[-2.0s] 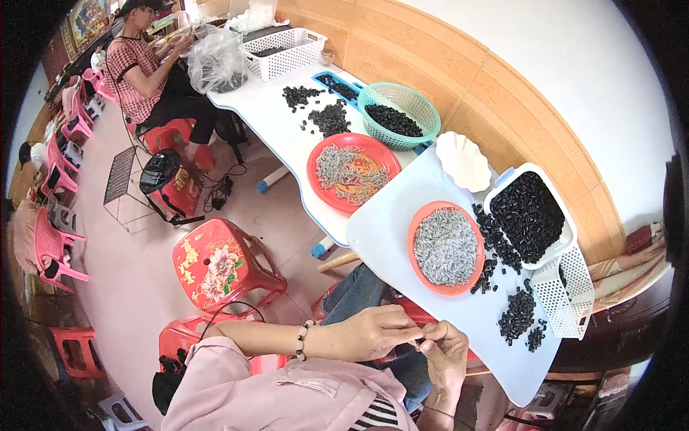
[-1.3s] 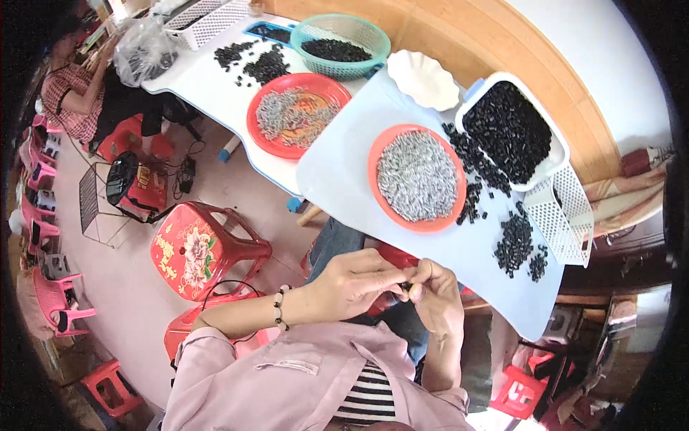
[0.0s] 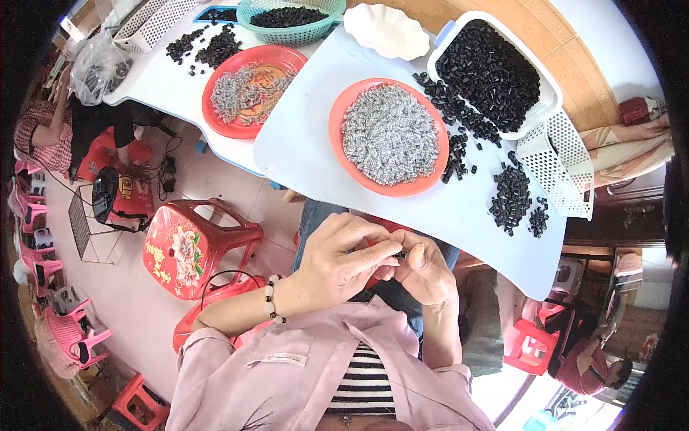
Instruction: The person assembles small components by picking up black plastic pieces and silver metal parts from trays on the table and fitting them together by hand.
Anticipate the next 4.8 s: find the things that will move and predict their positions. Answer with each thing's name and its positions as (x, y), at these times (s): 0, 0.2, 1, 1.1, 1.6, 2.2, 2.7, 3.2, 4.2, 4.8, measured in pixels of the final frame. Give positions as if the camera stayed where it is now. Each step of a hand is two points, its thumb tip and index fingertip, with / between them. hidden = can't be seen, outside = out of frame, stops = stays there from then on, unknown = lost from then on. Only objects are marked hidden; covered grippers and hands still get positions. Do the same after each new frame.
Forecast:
small black plastic piece: (399, 255) (402, 258) (395, 251) (404, 240) (405, 232) (405, 223) hidden hidden hidden hidden
small black plastic piece: (474, 169) (474, 169) (474, 169) (474, 169) (474, 169) (474, 169) (474, 169) (473, 169) (461, 219) (428, 222)
left hand: (384, 260)/(402, 245) (379, 264)/(401, 244) (387, 253)/(403, 241) (400, 244)/(409, 232) (396, 227)/(410, 214) (396, 230)/(408, 217) (392, 238)/(399, 229) (396, 242)/(401, 234) (430, 237)/(438, 211) (400, 237)/(408, 225)
right hand: (422, 248)/(384, 245) (423, 254)/(382, 247) (405, 251)/(381, 243) (410, 244)/(389, 238) (417, 226)/(419, 222) (415, 225)/(416, 222) (536, 172)/(537, 170) (479, 178)/(481, 171) (464, 218)/(462, 190) (434, 216)/(433, 207)

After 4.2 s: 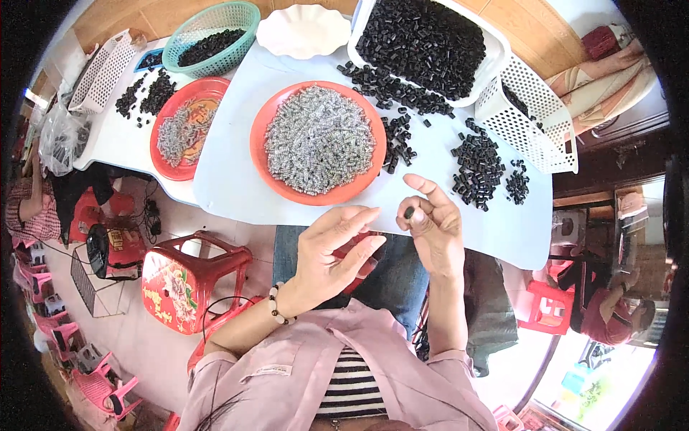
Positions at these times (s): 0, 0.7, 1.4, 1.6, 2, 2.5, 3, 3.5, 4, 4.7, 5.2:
small black plastic piece: (409, 212) (373, 223) (335, 234) (331, 233) (335, 232) (338, 230) hidden hidden hidden hidden (343, 179)
small silver metal spring: hidden hidden hidden hidden hidden hidden (362, 154) (344, 144) (340, 143) (354, 159) (365, 171)
left hand: (376, 239)/(377, 211) (343, 246)/(350, 231) (334, 243)/(340, 229) (330, 242)/(336, 229) (333, 240)/(339, 228) (335, 238)/(342, 228) (322, 207)/(330, 193) (331, 158)/(335, 151) (331, 155)/(335, 157) (326, 148)/(328, 146) (337, 183)/(351, 170)
right hand: (410, 211)/(406, 179) (382, 214)/(380, 204) (375, 169)/(374, 161) (381, 167)/(380, 161) (378, 168)/(376, 165) (372, 169)/(372, 168) (360, 140)/(357, 143) (349, 141)/(346, 132) (345, 147)/(342, 133) (341, 153)/(336, 124) (368, 172)/(375, 166)

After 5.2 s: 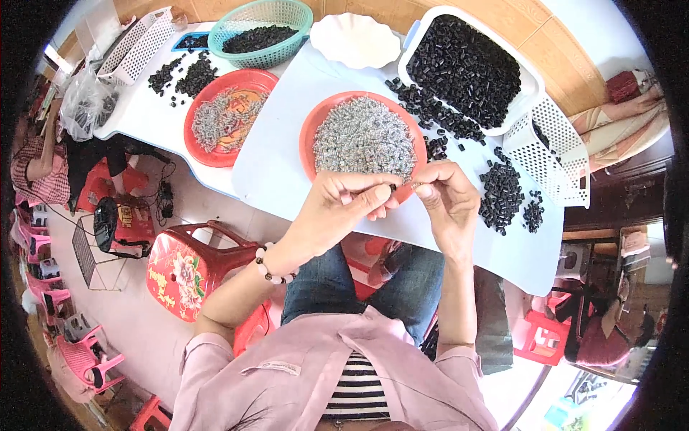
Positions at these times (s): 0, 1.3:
small black plastic piece: (392, 189) (396, 242)
left hand: (388, 191)/(399, 181) (391, 248)/(400, 239)
right hand: (415, 185)/(421, 180) (452, 174)/(455, 165)

